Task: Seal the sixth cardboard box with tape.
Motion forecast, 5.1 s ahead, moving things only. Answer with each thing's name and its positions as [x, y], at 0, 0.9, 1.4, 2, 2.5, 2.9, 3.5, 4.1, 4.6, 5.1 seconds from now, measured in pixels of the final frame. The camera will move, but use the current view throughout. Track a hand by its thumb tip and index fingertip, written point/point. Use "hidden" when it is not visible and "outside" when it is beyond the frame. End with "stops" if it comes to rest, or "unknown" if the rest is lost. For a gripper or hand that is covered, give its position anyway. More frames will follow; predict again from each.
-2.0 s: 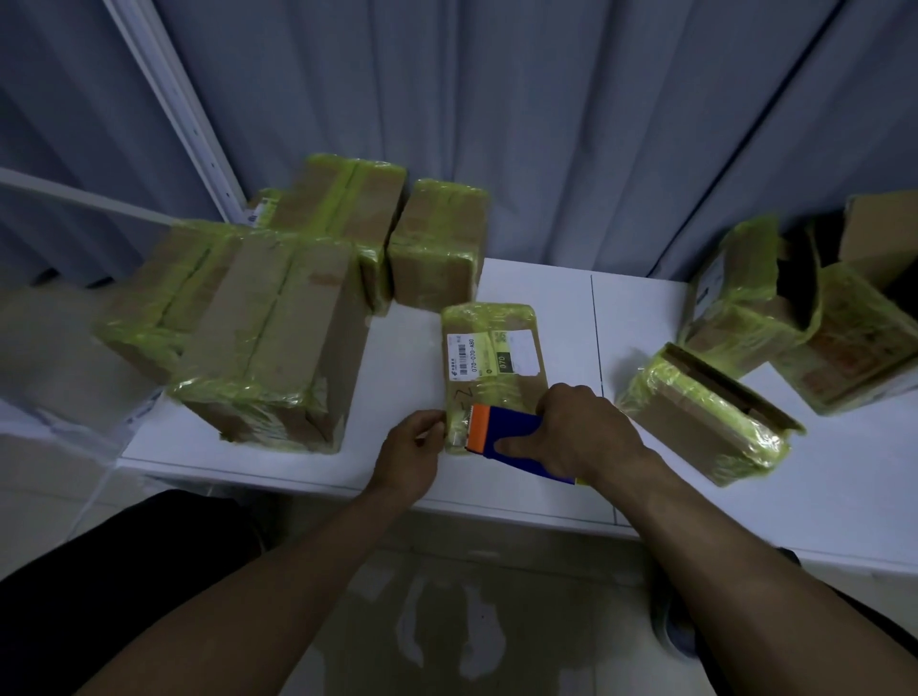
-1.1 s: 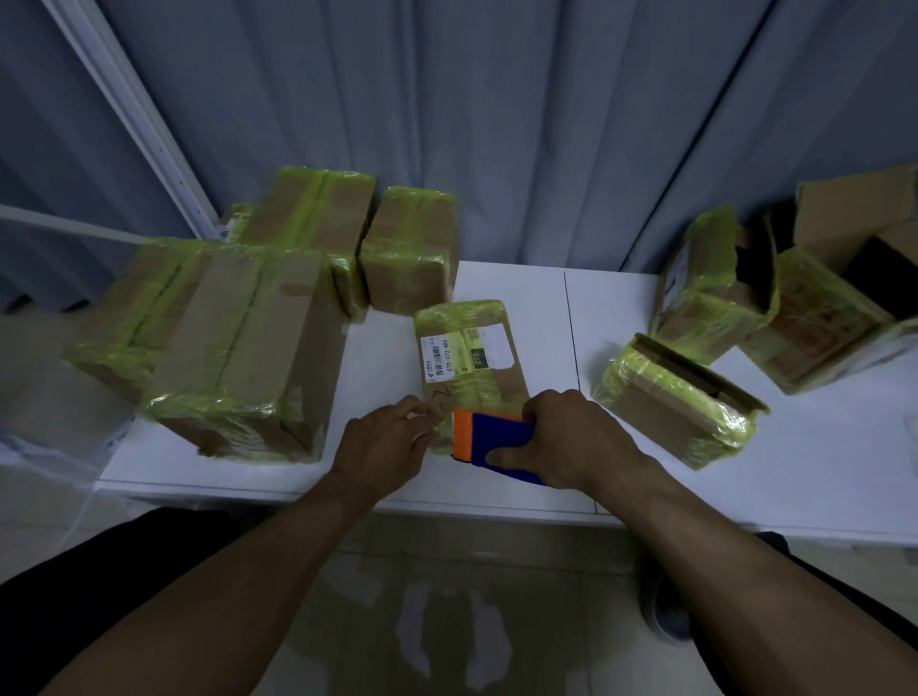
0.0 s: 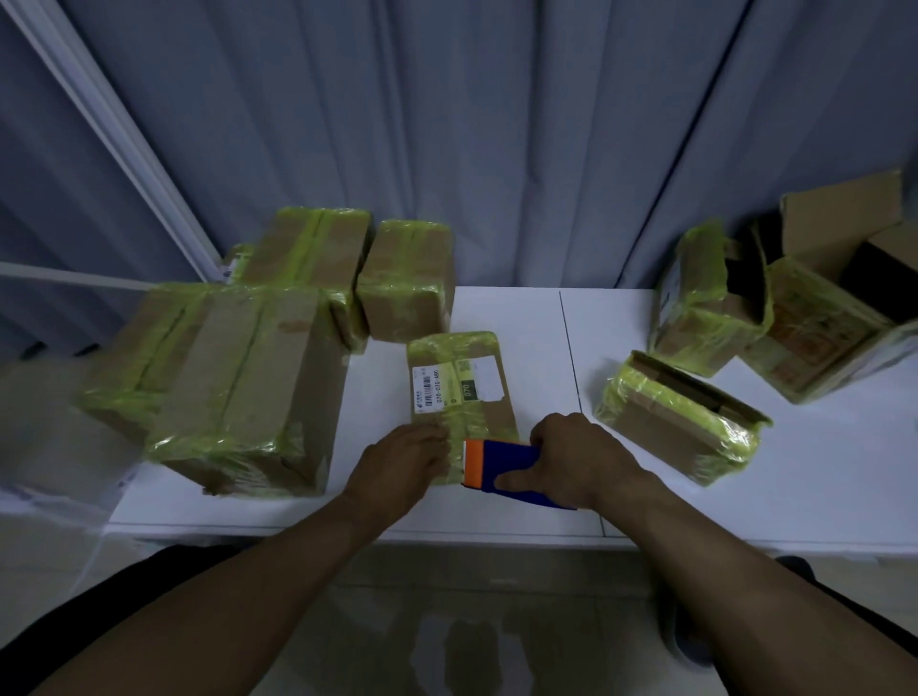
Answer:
blue and orange tape dispenser: [514, 471] [552, 458] [553, 475] [554, 494] [554, 509] [582, 497] [569, 498] [579, 511] [528, 500] [523, 492]
flat taped cardboard box with white label: [460, 402] [474, 406] [466, 415] [467, 429] [468, 434] [464, 426] [457, 423] [449, 419] [444, 423] [439, 419]
left hand: [438, 480]/[443, 462] [458, 479]/[475, 443] [460, 505]/[473, 466] [474, 488]/[482, 462] [469, 495]/[476, 466] [461, 485]/[473, 465] [492, 477]/[473, 457] [484, 509]/[470, 470] [468, 503]/[443, 446] [450, 472]/[462, 448]
right hand: [494, 483]/[534, 460] [532, 464]/[573, 440] [533, 480]/[573, 452] [533, 502]/[576, 474] [539, 530]/[576, 498] [565, 508]/[606, 486] [556, 512]/[591, 487] [564, 524]/[602, 505] [504, 506]/[547, 484] [504, 495]/[537, 460]

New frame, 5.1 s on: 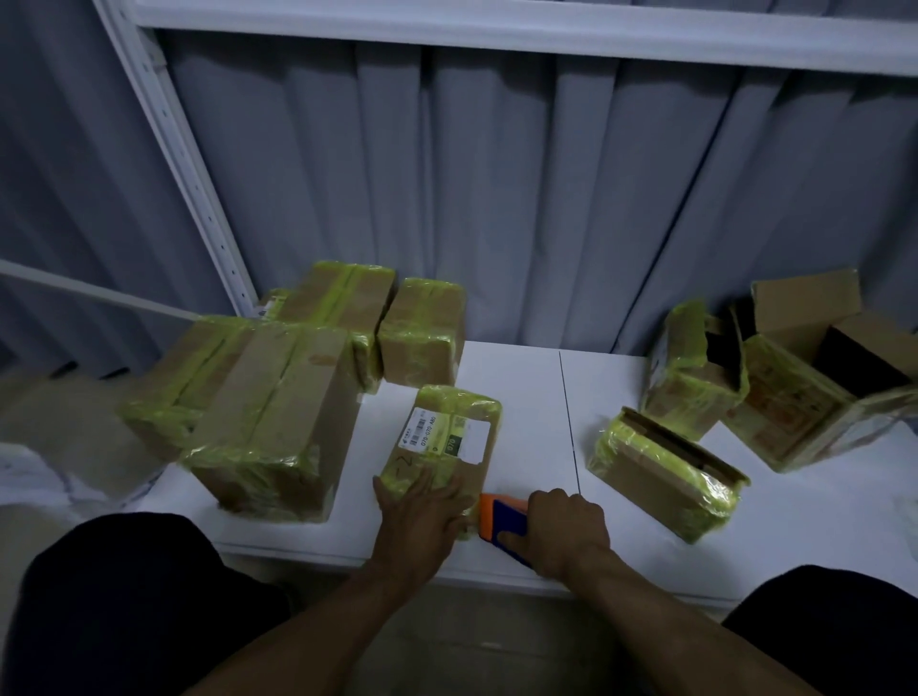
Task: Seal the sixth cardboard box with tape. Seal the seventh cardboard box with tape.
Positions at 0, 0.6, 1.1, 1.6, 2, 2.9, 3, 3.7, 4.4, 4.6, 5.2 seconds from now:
blue and orange tape dispenser: [516, 528] [541, 500] [558, 496] [528, 492] [536, 481] [736, 471] [731, 466] [609, 482] [592, 471] [588, 477] [571, 477]
flat taped cardboard box with white label: [443, 453] [449, 452] [460, 451] [411, 456] [391, 422] stops
narrow cardboard box with yellow tape: [667, 474] [667, 474] [667, 474] [667, 474] [667, 474] [666, 477] [657, 478] [527, 507] [538, 519] stops
left hand: [451, 500]/[463, 481] [497, 521]/[460, 458] [472, 518]/[464, 483] [456, 512]/[442, 449] [424, 474]/[418, 420] [607, 472]/[637, 435] [597, 469]/[625, 438] [472, 520]/[493, 473] [496, 526]/[509, 473] [505, 532]/[503, 492] [498, 529]/[501, 494]
right hand: [499, 529]/[532, 500] [524, 496]/[569, 506] [546, 495]/[586, 512] [514, 488]/[553, 500] [523, 476]/[562, 492] [725, 453]/[758, 499] [720, 450]/[752, 496] [593, 468]/[630, 496] [584, 465]/[609, 488] [580, 461]/[603, 487] [570, 457]/[585, 481]

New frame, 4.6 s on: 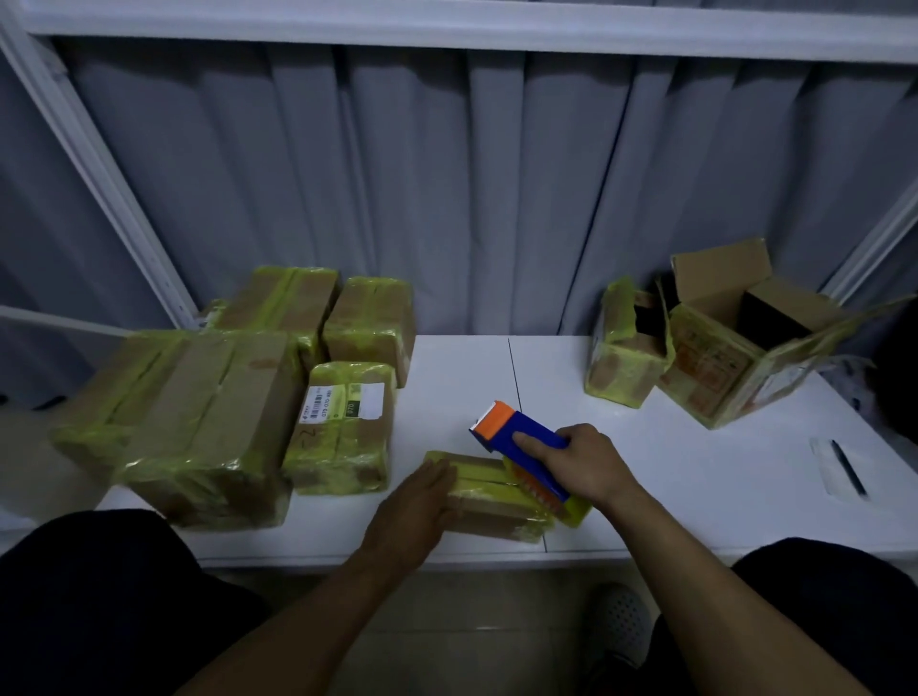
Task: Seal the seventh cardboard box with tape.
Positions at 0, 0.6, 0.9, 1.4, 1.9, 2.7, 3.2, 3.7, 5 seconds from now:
blue and orange tape dispenser: [525, 448] [510, 449] [510, 449] [518, 456] [509, 461] [507, 452] [506, 463] [502, 461] [532, 472]
left hand: [456, 511]/[453, 474] [450, 509]/[451, 476] [427, 442]/[421, 431] [449, 425]/[460, 430] [441, 431]/[446, 434] [397, 469]/[399, 473] [416, 478]/[418, 488] [445, 469]/[444, 457] [435, 472]/[425, 449]
right hand: [516, 433]/[541, 456] [507, 430]/[524, 453] [511, 432]/[523, 454] [518, 464]/[519, 456] [509, 464]/[517, 458] [484, 438]/[525, 436] [478, 454]/[524, 451] [474, 452]/[520, 448] [509, 464]/[539, 465]

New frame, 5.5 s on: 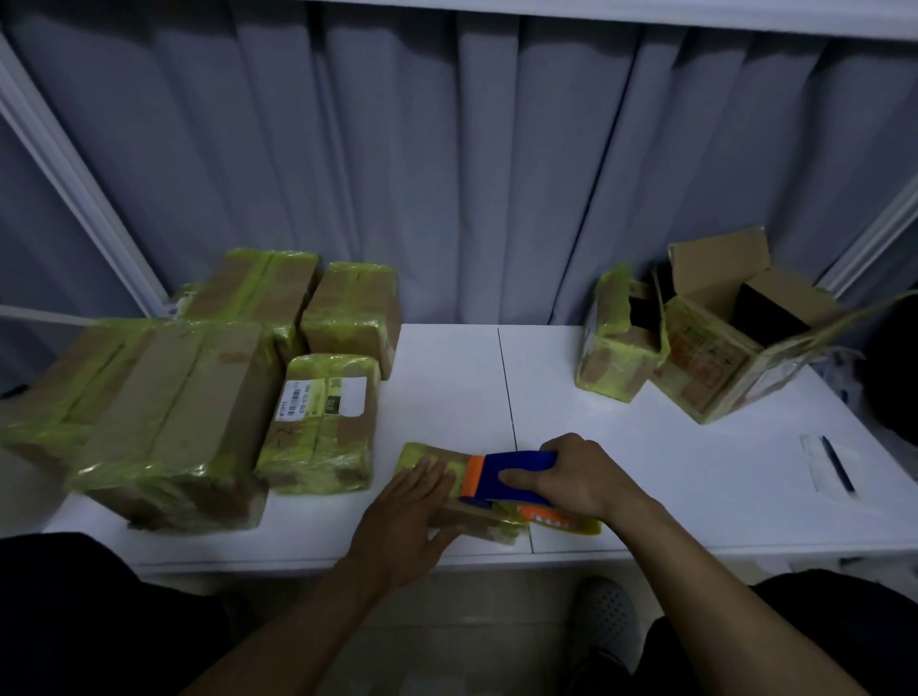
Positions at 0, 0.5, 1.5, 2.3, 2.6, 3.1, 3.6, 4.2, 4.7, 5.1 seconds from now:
blue and orange tape dispenser: [521, 481] [552, 500] [557, 515] [553, 516] [585, 538] [589, 535] [602, 555] [573, 538] [600, 522] [574, 506]
narrow cardboard box with yellow tape: [459, 492] [464, 498] [448, 496] [444, 495] [450, 497] [452, 498] [454, 500] [454, 497] [450, 492] [467, 453]
left hand: [464, 526]/[452, 473] [449, 514]/[452, 476] [469, 546]/[465, 471] [483, 564]/[474, 497] [480, 555]/[478, 479] [492, 563]/[501, 499] [488, 560]/[501, 498] [501, 568]/[502, 500] [514, 560]/[494, 513] [439, 532]/[477, 485]
right hand: [499, 470]/[532, 477] [531, 485]/[563, 501] [545, 507]/[572, 525] [544, 513]/[570, 533] [573, 532]/[597, 550] [578, 529]/[595, 544] [594, 551]/[613, 565] [557, 531]/[583, 540] [585, 518]/[620, 541] [576, 514]/[595, 523]

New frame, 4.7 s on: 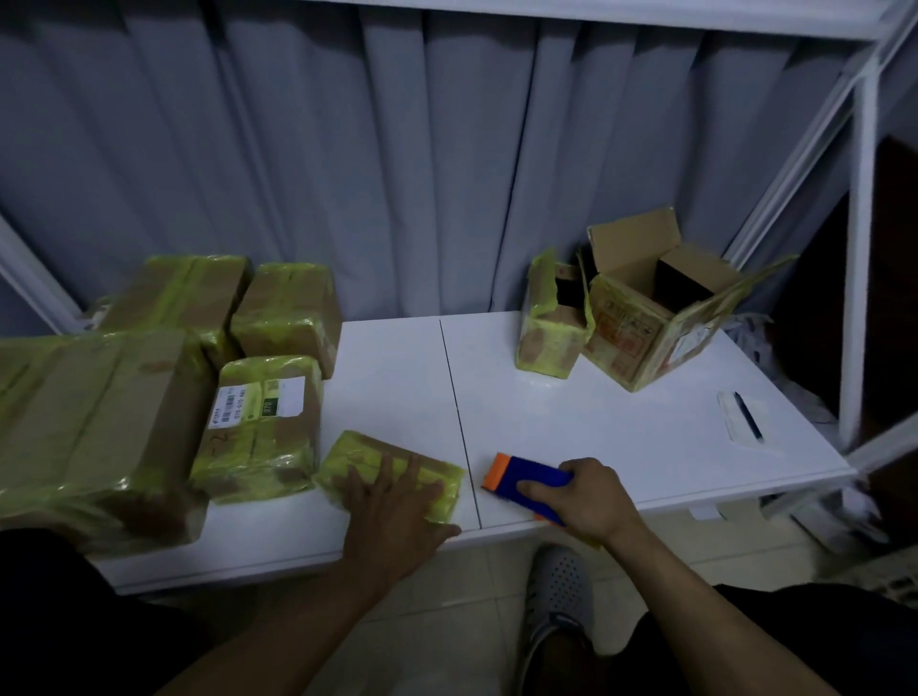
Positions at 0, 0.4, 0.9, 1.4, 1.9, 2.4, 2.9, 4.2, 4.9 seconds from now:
blue and orange tape dispenser: [534, 488] [507, 475] [484, 481] [473, 485] [473, 488] [479, 484] [452, 480] [457, 474] [461, 478]
narrow cardboard box with yellow tape: [392, 478] [408, 439] [399, 436] [399, 436] [399, 436] [399, 436] [399, 436] [402, 427] [408, 427]
left hand: [457, 535]/[438, 494] [386, 520]/[420, 469] [397, 456]/[409, 458] [397, 474]/[408, 473] [393, 473]/[402, 475] [347, 463]/[350, 461] [349, 489]/[352, 493] [392, 489]/[397, 466] [385, 495]/[396, 467]
right hand: [520, 486]/[553, 503] [508, 482]/[528, 489] [490, 488]/[501, 486] [481, 491]/[492, 489] [481, 494]/[491, 492] [486, 491]/[500, 485] [446, 483]/[475, 478] [442, 475]/[471, 463] [454, 484]/[485, 480]

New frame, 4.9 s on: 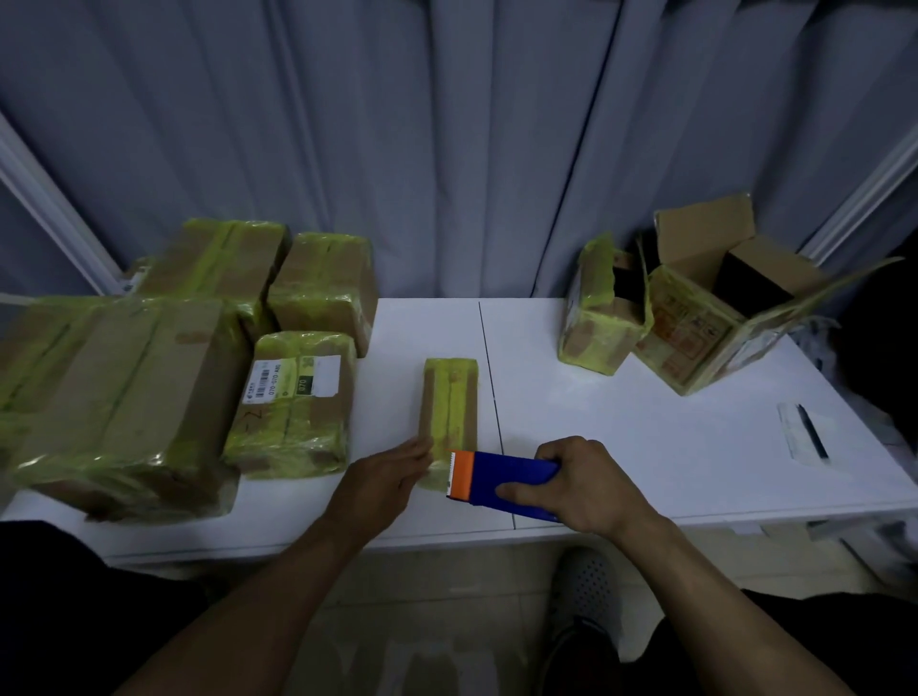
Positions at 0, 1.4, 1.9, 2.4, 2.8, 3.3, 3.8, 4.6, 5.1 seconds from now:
blue and orange tape dispenser: [505, 482] [518, 510] [514, 510] [540, 523] [514, 511] [497, 514] [489, 513] [505, 468] [532, 462]
narrow cardboard box with yellow tape: [449, 420] [419, 441] [423, 441] [427, 445] [434, 449] [429, 451] [421, 450] [409, 443] [429, 455]
left hand: [418, 486]/[431, 459] [404, 498]/[412, 482] [433, 509]/[435, 478] [431, 496]/[432, 487] [424, 500]/[428, 486] [455, 531]/[440, 500] [450, 524]/[438, 494] [436, 508]/[421, 473] [386, 476]/[392, 445]
right hand: [498, 489]/[531, 486] [510, 525]/[542, 503] [509, 530]/[530, 497] [535, 543]/[564, 524] [505, 526]/[532, 500] [484, 528]/[518, 500] [474, 526]/[510, 496] [491, 476]/[529, 476] [521, 468]/[561, 485]

